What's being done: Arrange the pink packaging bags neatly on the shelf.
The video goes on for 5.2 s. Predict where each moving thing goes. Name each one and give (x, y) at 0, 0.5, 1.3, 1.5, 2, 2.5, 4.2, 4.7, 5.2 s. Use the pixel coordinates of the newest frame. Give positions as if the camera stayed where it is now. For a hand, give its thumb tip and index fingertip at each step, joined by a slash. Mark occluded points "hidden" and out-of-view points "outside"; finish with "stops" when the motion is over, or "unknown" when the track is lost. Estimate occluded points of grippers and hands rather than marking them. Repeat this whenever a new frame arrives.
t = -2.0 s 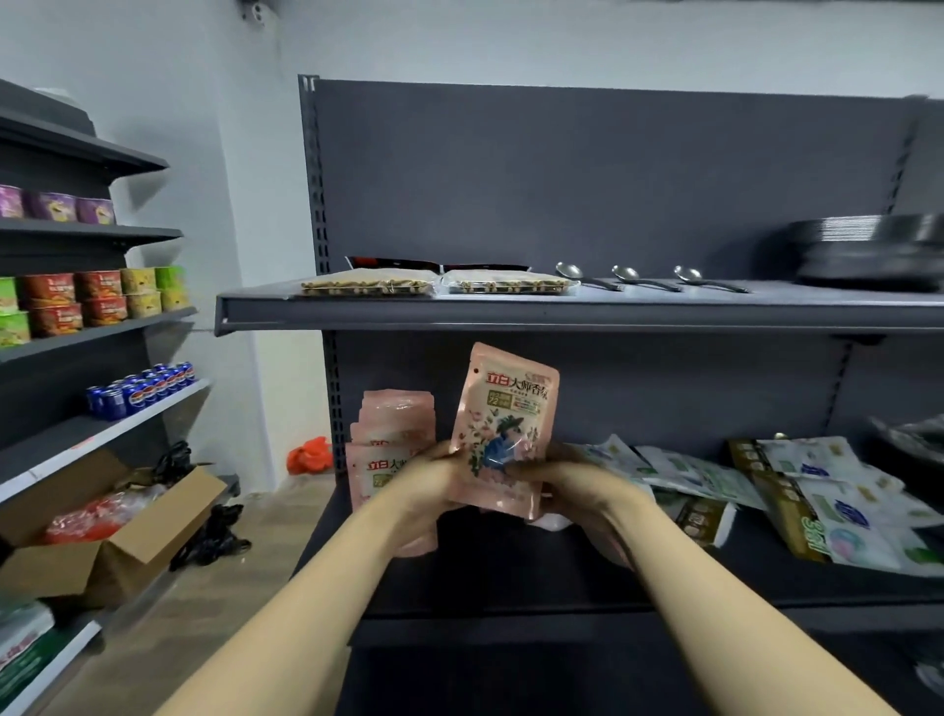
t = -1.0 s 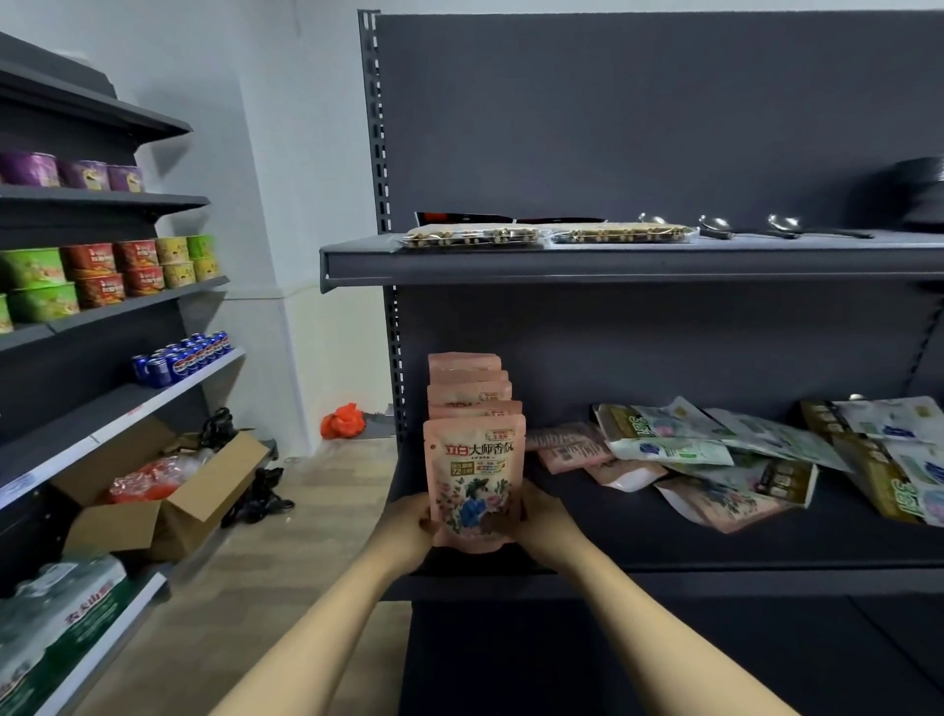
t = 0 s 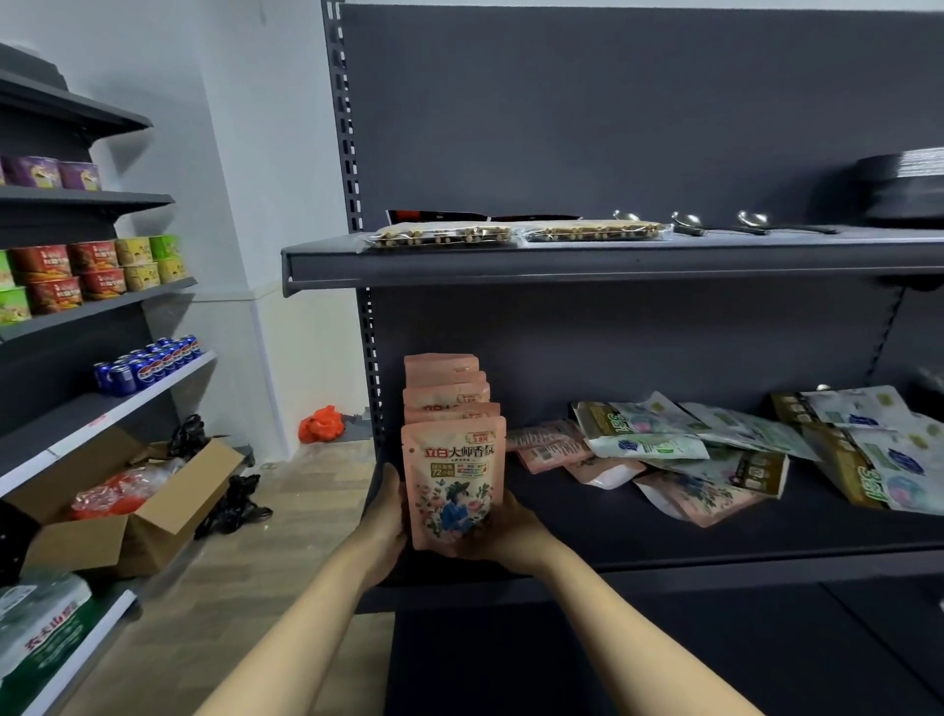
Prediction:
pink detergent pouch: (537, 433) (537, 433) (589, 420) (575, 421) (573, 401) (641, 359) (576, 382) (576, 374) (579, 369)
white and gold detergent pouch: (622, 419) (622, 419) (624, 420) (622, 420) (625, 420) hidden (682, 413) stops
left hand: (390, 455)/(439, 464) (427, 319)/(431, 336) (568, 427)/(561, 411) (569, 440)/(552, 418) (548, 404)/(543, 399) (586, 342)/(581, 343) (551, 429)/(538, 418) (549, 421)/(538, 410) (545, 420)/(537, 407)
right hand: (448, 553)/(476, 484) (594, 431)/(587, 436) (633, 408)/(625, 415) (630, 400)/(609, 397) (623, 387)/(606, 384) (620, 390)/(604, 376) (573, 420)/(572, 427) (569, 414)/(565, 414) (560, 412)/(568, 414)

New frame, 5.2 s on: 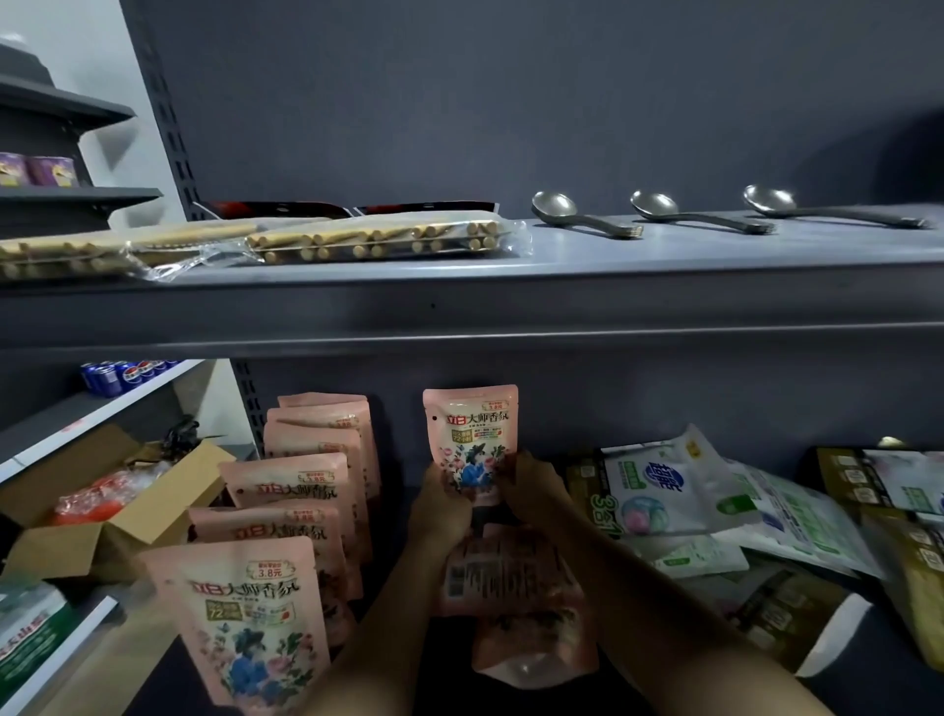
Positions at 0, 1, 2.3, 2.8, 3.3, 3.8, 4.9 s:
pink detergent pouch: (472, 441) (453, 419) stops
pink detergent pouch: (500, 576) (544, 603) (519, 457) (491, 428) (476, 464) (476, 461) (474, 470)
left hand: (466, 485)/(461, 464) (534, 626)/(552, 572) (508, 508)/(494, 475) (478, 484)/(474, 460) (458, 515)/(451, 503) (472, 501)/(453, 483) (511, 523)/(491, 514)
right hand: (497, 469)/(514, 468) (564, 458)/(562, 462) (510, 504)/(495, 477) (496, 498)/(487, 460) (498, 502)/(510, 487) (501, 499)/(511, 485) (543, 528)/(540, 556)

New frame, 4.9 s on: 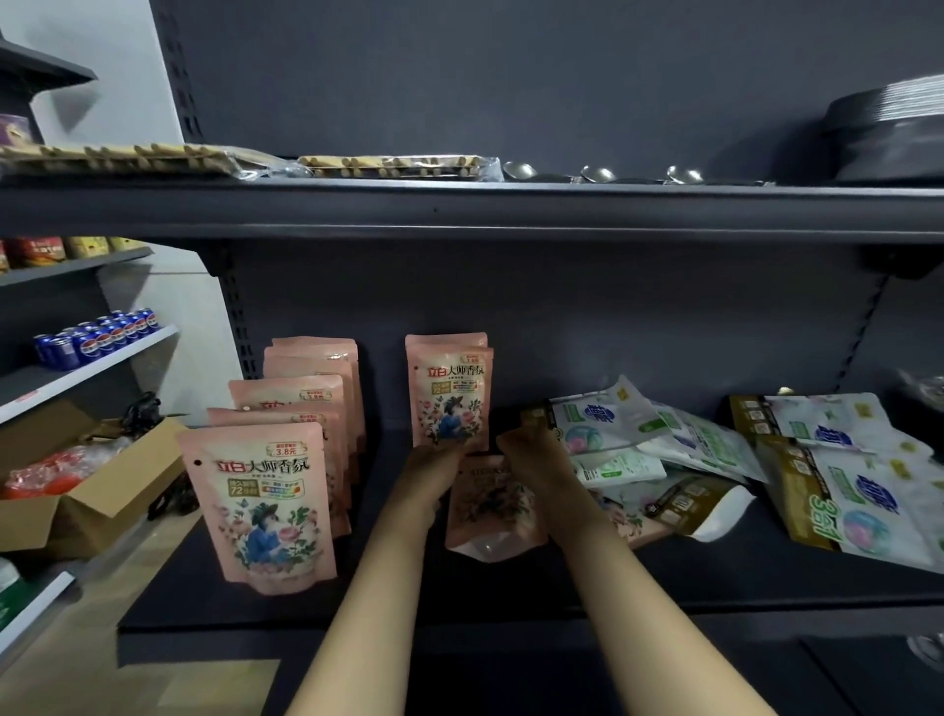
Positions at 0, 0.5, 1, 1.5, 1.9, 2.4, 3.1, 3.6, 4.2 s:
pink detergent pouch: (450, 399) (448, 352) stops
pink detergent pouch: (494, 508) (494, 514) (457, 436) (462, 399) (471, 399) (445, 409) (453, 408) (454, 404) (454, 393)
pink detergent pouch: (625, 521) (625, 521) (625, 521) (625, 521) (625, 521) (625, 521) (625, 521) (625, 521) (639, 537)
white and gold detergent pouch: (617, 469) (617, 469) (617, 469) (617, 469) (617, 469) (617, 469) (617, 469) (617, 469) (561, 472)
left hand: (480, 436)/(464, 436) (470, 499)/(471, 492) (425, 404)/(446, 411) (431, 371)/(443, 367) (463, 428)/(438, 393) (449, 442)/(424, 420) (445, 444)/(435, 424) (432, 406)/(398, 373) (587, 494)/(536, 487)
right hand: (506, 442)/(504, 461) (511, 465)/(497, 472) (492, 413)/(494, 407) (461, 443)/(451, 419) (467, 425)/(473, 423) (446, 431)/(469, 431) (451, 442)/(488, 428) (502, 409)/(513, 403) (611, 447)/(595, 458)

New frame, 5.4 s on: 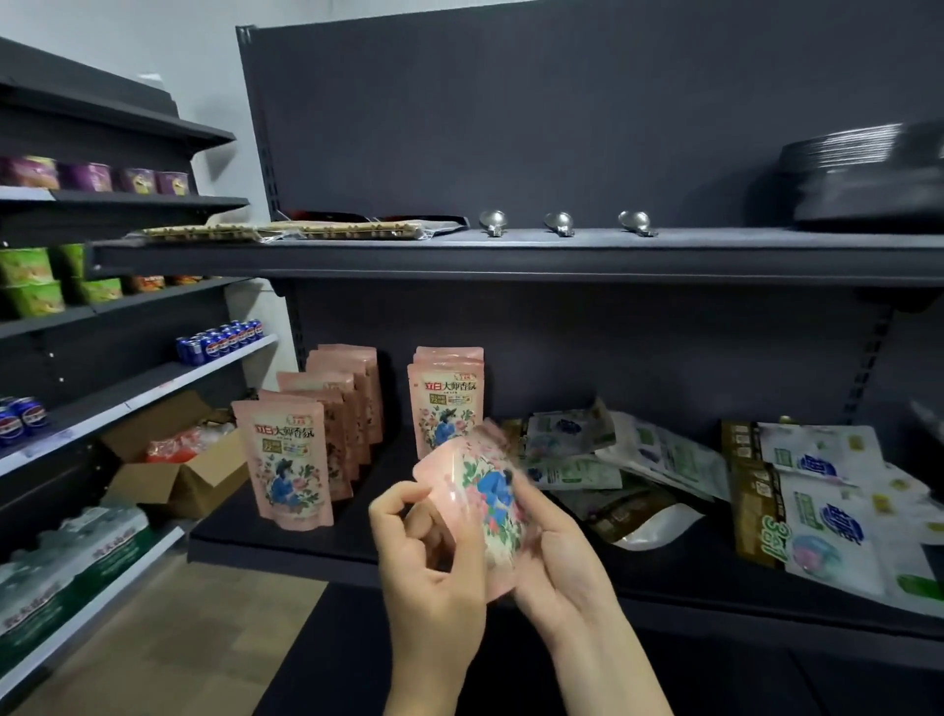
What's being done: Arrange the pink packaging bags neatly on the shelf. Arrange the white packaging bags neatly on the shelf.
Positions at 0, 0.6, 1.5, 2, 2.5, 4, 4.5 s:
pink detergent pouch: (478, 509) (488, 422) (457, 417) (445, 428) (446, 427) (438, 426) (438, 426)
left hand: (472, 511)/(442, 491) (476, 484)/(456, 450) (451, 452)/(436, 436) (431, 464)/(423, 455) (427, 459)/(420, 454) (444, 456)/(447, 441) (522, 456)/(526, 438)
right hand: (500, 478)/(470, 476) (483, 433)/(498, 386) (453, 457)/(454, 436) (443, 463)/(466, 454) (437, 465)/(459, 455) (497, 462)/(490, 473) (576, 444)/(583, 465)

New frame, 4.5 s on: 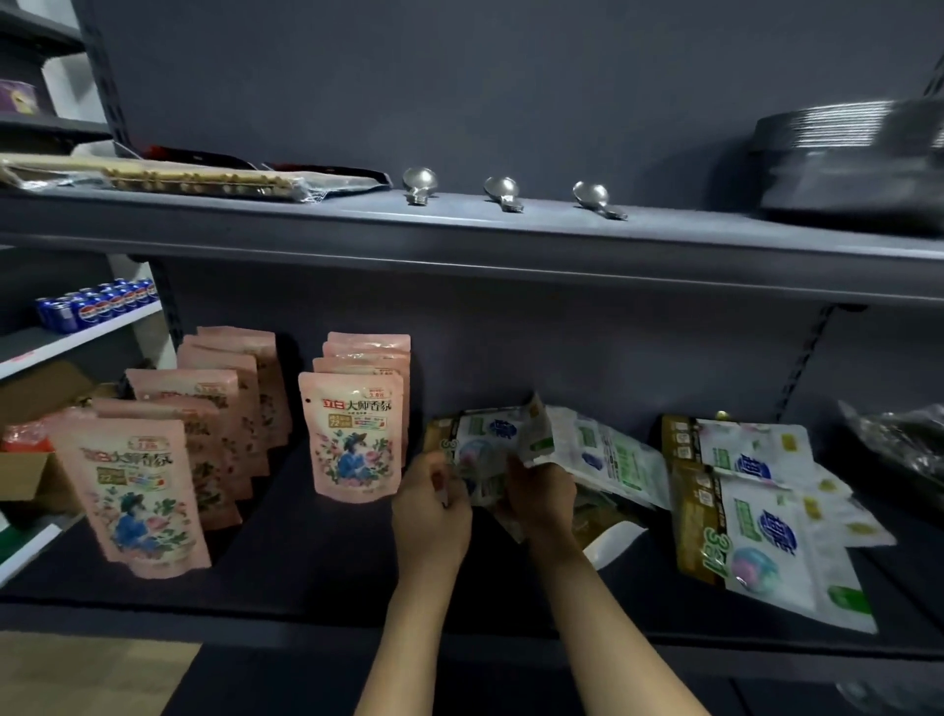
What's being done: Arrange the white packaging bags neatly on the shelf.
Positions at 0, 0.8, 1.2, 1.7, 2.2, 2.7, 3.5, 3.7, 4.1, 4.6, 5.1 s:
white and gold detergent pouch: (491, 441) (506, 407) (540, 370) (511, 346) (502, 382) (499, 386) (513, 387) (513, 388) (513, 384) (509, 344) (509, 344)
white and gold detergent pouch: hidden hidden (530, 422) (530, 422) (530, 422) (530, 422) (530, 422) (530, 422) (530, 422) (516, 446) (507, 444)
left hand: (452, 476)/(457, 454) (478, 436)/(485, 425) (513, 381)/(459, 347) (498, 351)/(486, 342) (489, 386)/(468, 373) (492, 412)/(466, 398) (491, 427)/(476, 413) (485, 422)/(472, 412) (491, 425)/(485, 438) (486, 458)/(485, 476) (491, 463)/(488, 437)
right hand: (514, 455)/(522, 475) (566, 386)/(563, 412) (608, 334)/(595, 355) (519, 381)/(514, 362) (513, 397)/(507, 402) (524, 405)/(523, 401) (547, 413)/(553, 415) (555, 419)/(561, 422) (567, 403)/(568, 414) (506, 486)/(503, 446) (555, 428)/(551, 429)

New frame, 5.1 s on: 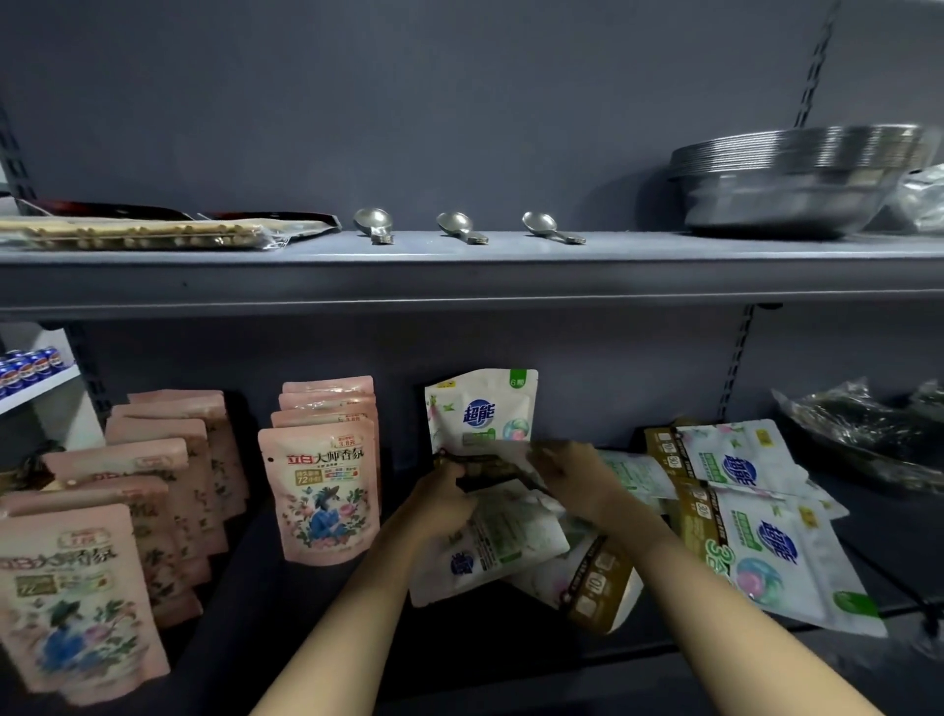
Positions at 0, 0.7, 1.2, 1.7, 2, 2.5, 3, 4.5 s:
white and gold detergent pouch: (499, 475) (521, 407) (492, 401) (476, 421) (486, 425) (492, 423) (485, 422) (487, 434)
white and gold detergent pouch: (487, 549) (487, 549) (487, 549) (487, 549) (487, 549) (487, 549) (487, 549) (474, 528)
left hand: (473, 497)/(465, 470) (500, 436)/(499, 413) (479, 434)/(458, 419) (444, 453)/(420, 449) (447, 458)/(430, 451) (453, 459)/(442, 443) (464, 475)/(443, 449) (435, 441)/(436, 441)
right hand: (533, 451)/(527, 453) (569, 352)/(552, 354) (511, 436)/(523, 391) (493, 454)/(507, 426) (505, 460)/(510, 451) (528, 453)/(531, 454) (527, 463)/(534, 468) (506, 524)/(477, 504)

